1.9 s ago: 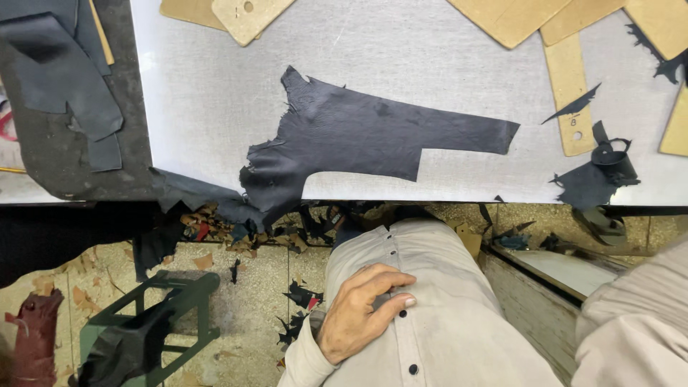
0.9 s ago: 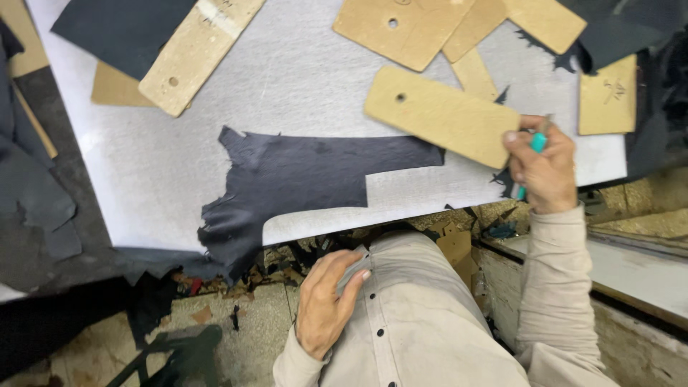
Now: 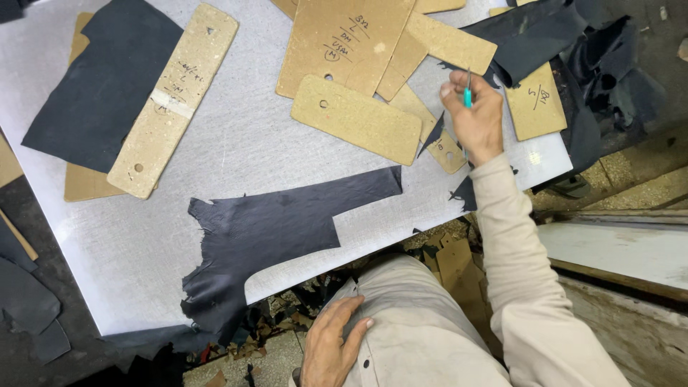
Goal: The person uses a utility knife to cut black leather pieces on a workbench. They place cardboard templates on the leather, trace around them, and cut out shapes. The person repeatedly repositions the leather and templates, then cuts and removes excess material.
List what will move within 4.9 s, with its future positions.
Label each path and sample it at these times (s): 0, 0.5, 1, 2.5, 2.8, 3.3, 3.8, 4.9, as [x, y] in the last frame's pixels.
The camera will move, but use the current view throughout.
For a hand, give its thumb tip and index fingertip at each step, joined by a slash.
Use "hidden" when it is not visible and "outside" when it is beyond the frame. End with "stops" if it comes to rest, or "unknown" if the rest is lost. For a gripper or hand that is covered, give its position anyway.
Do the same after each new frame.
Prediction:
teal-handled utility knife: [468, 94] [497, 109] [506, 150] [425, 173] [428, 173] [441, 158] [435, 157] [440, 217]
left hand: [369, 320]/[359, 298] [361, 314]/[356, 293] [383, 331]/[382, 321] [295, 244]/[289, 256] [296, 242]/[290, 252] [296, 238]/[292, 248] [296, 236]/[290, 243] [435, 306]/[413, 247]
right hand: [439, 82]/[448, 68] [474, 103]/[494, 76] [476, 148]/[489, 139] [419, 168]/[416, 160] [419, 166]/[418, 159] [432, 153]/[439, 161] [428, 154]/[426, 149] [418, 207]/[426, 172]

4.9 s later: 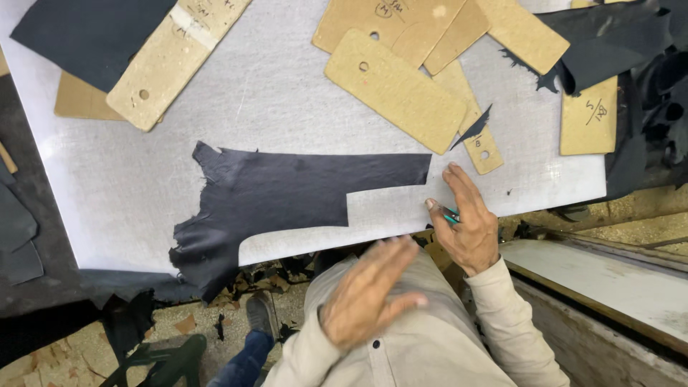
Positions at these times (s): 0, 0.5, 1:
teal-handled utility knife: [449, 217] [442, 208] [447, 203]
right hand: [429, 203]/[446, 169] [424, 196]/[433, 168] [434, 188]/[441, 170]

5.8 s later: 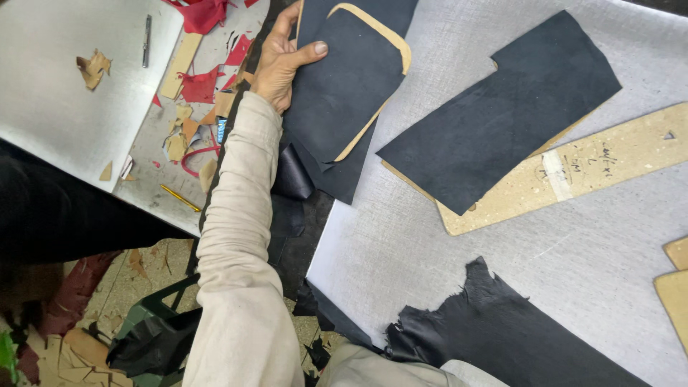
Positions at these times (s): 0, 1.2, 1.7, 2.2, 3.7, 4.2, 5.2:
short rounded cardboard template with hole: [675, 306] [675, 306] [675, 306] [675, 306] [652, 273] outside [485, 323]
notched dark leather panel with cardboard backing: [500, 113] [520, 118] [488, 109] [388, 34] [370, 169] stops
left hand: [336, 39]/outside [478, 137]/[456, 82] [461, 103]/[457, 83] [392, 113]/[368, 42] outside/[527, 362] [448, 364]/[430, 307] [431, 336]/[430, 327]

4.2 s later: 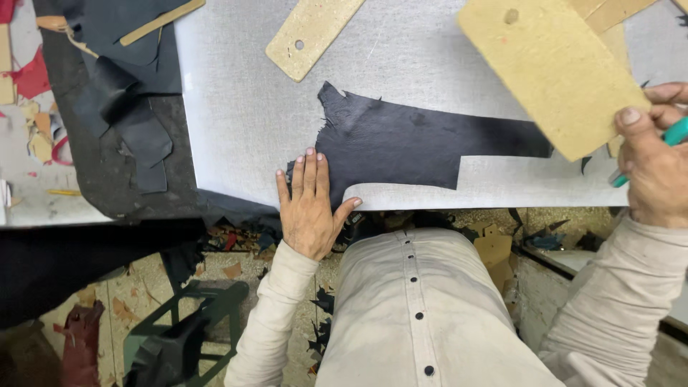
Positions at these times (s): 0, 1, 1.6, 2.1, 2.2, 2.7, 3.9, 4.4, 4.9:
short rounded cardboard template with hole: [554, 70] [392, 157] stops
teal-handled utility knife: [667, 140] [483, 143] [480, 194] [479, 196] [487, 199] [488, 226] [507, 187] [351, 131] [390, 162]
left hand: [358, 200]/[318, 157] [332, 183]/[327, 175] [322, 183]/[318, 164] [317, 185]/[313, 167] [318, 185]/[313, 167] [318, 184]/[314, 164] [284, 175]/[278, 158] [425, 242]/[397, 175] [419, 247]/[399, 171]
right hand: [620, 120]/[647, 104] [467, 139]/[466, 128] [464, 189]/[466, 168] [469, 193]/[462, 167] [475, 198]/[468, 171] [475, 224]/[469, 190] [508, 197]/[514, 172] [358, 144]/[339, 126] [473, 153]/[459, 135]

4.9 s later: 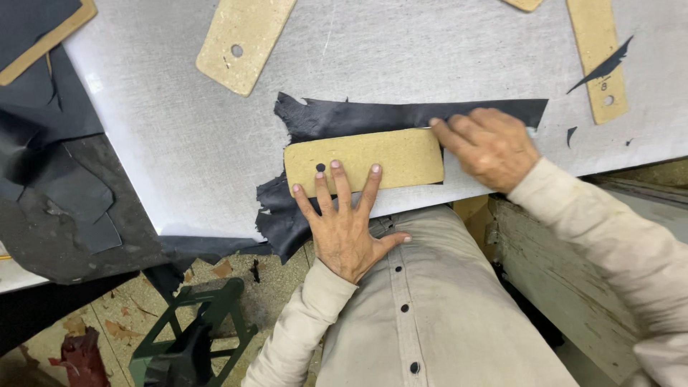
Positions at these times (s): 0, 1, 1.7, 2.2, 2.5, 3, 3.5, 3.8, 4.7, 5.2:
short rounded cardboard template with hole: [363, 162] [363, 162] [363, 162] [363, 162] [363, 162] [363, 162] [363, 162] [363, 162] [355, 158] [227, 86]
teal-handled utility knife: [365, 161] [452, 208] [363, 199] [494, 188] [530, 183] [324, 213] [331, 246] [335, 264] [468, 193] [506, 115]
long ragged black leather piece: [387, 116] [387, 116] [387, 116] [387, 116] [387, 116] [387, 116] [387, 116] [387, 116] [387, 116] [400, 123]
rectangular black leather cutout: hidden hidden hidden hidden hidden hidden hidden hidden [391, 169] [365, 158]
left hand: [410, 241]/[377, 169] [396, 241]/[378, 163] [343, 152]/[384, 134] [328, 161]/[374, 145] [323, 162]/[371, 143] [353, 140]/[400, 124] [362, 162]/[410, 139] [355, 159]/[408, 134] [316, 162]/[317, 149] [309, 170]/[272, 148]
right hand: [451, 135]/[434, 119] [457, 218]/[463, 201] [326, 212]/[307, 197] [441, 183]/[431, 172] [521, 184]/[524, 176] [323, 217]/[327, 196] [311, 197]/[312, 190] [339, 262]/[343, 244] [456, 179]/[471, 161] [484, 113]/[506, 101]

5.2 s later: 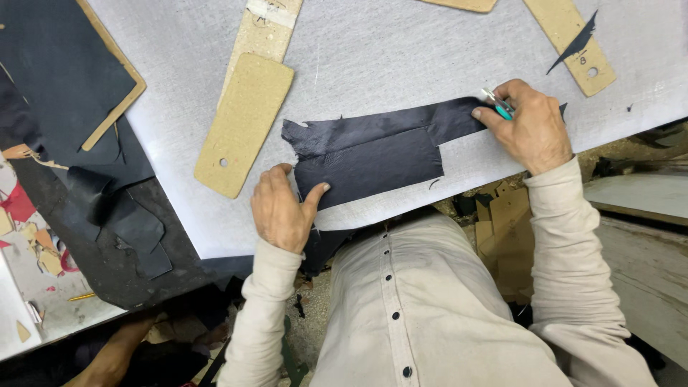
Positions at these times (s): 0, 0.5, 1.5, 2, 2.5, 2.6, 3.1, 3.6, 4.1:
short rounded cardboard template with hole: [244, 125] [244, 125] [244, 125] [244, 125] [244, 125] [244, 125] [244, 125] [244, 125] [201, 125]
teal-handled utility knife: [500, 108] [516, 81] [360, 173] [302, 168] [303, 166] [324, 175] [322, 221] [362, 143] [420, 163]
long ragged black leather piece: [387, 127] [382, 128] [345, 141] [293, 151] [293, 151] [293, 151] [293, 151] [293, 151] [375, 140]
rectangular black leather cutout: [371, 169] [358, 180] [321, 213] [318, 214] [315, 215] [320, 215] [280, 239] [280, 158] [282, 161]
left hand: [323, 187]/[288, 172] [321, 191]/[309, 195] [294, 175]/[273, 173] [294, 176]/[270, 169] [296, 174]/[281, 176] [297, 173]/[283, 175] [242, 241]/[236, 236] [238, 171]/[197, 154] [182, 145]/[186, 143]
right hand: [478, 110]/[498, 95] [492, 81]/[500, 84] [365, 176]/[361, 161] [310, 175]/[301, 162] [328, 182]/[308, 164] [341, 187]/[323, 170] [307, 240]/[297, 211] [340, 131]/[340, 108] [406, 163]/[411, 152]

